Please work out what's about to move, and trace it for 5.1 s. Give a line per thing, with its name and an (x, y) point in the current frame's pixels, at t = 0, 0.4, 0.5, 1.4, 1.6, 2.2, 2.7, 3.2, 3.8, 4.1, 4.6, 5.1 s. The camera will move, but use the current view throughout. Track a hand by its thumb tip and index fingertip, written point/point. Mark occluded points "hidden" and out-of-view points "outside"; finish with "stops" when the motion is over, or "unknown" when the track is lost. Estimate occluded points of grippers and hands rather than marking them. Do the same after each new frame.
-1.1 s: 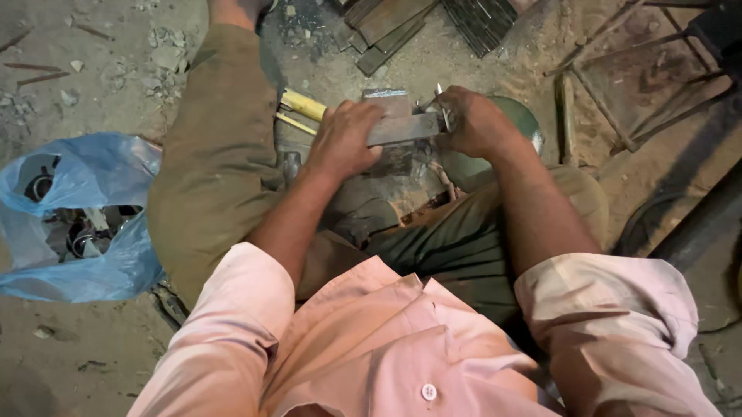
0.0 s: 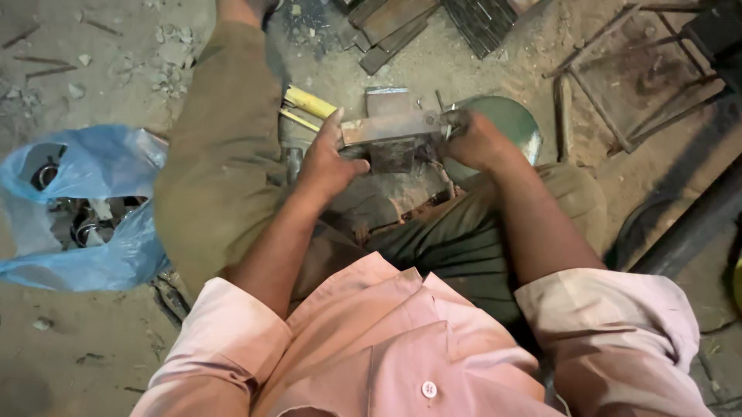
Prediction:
white chalk stick: (454, 129) (452, 128) (452, 128) (454, 100) (441, 101) (439, 98) (457, 104) (457, 109) (442, 119) (439, 118) (435, 111) hidden
left hand: (365, 165)/(339, 107) (354, 156)/(331, 108) (352, 155)/(330, 107) (370, 149)/(360, 109) (373, 145)/(368, 121) (370, 143)/(366, 121) (377, 149)/(376, 112) (411, 146)/(412, 124) (407, 140)/(409, 109) (409, 142)/(409, 108) (409, 142)/(411, 101) (400, 121)/(410, 92)
right hand: (441, 151)/(441, 131) (439, 146)/(440, 136) (439, 144)/(442, 133) (440, 148)/(448, 106) (435, 142)/(431, 106) (434, 142)/(435, 105) (452, 146)/(446, 94) (450, 107)/(447, 122) (437, 121)/(439, 122) (430, 120)/(434, 123) (426, 120)/(433, 119) (421, 134)/(417, 126)

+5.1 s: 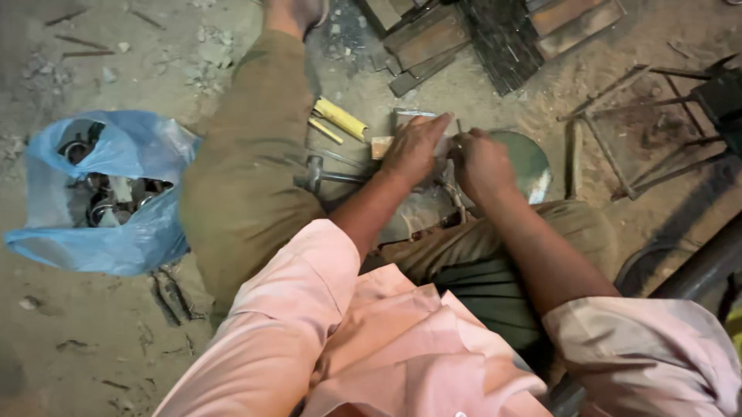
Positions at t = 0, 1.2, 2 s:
flat metal strip with a hole: (413, 146) (416, 148) (436, 146)
left hand: (435, 140)/(450, 114) (439, 146)/(454, 118) (434, 166)/(440, 132)
right hand: (456, 154)/(453, 146) (454, 148)/(465, 143) (524, 138)/(519, 147)

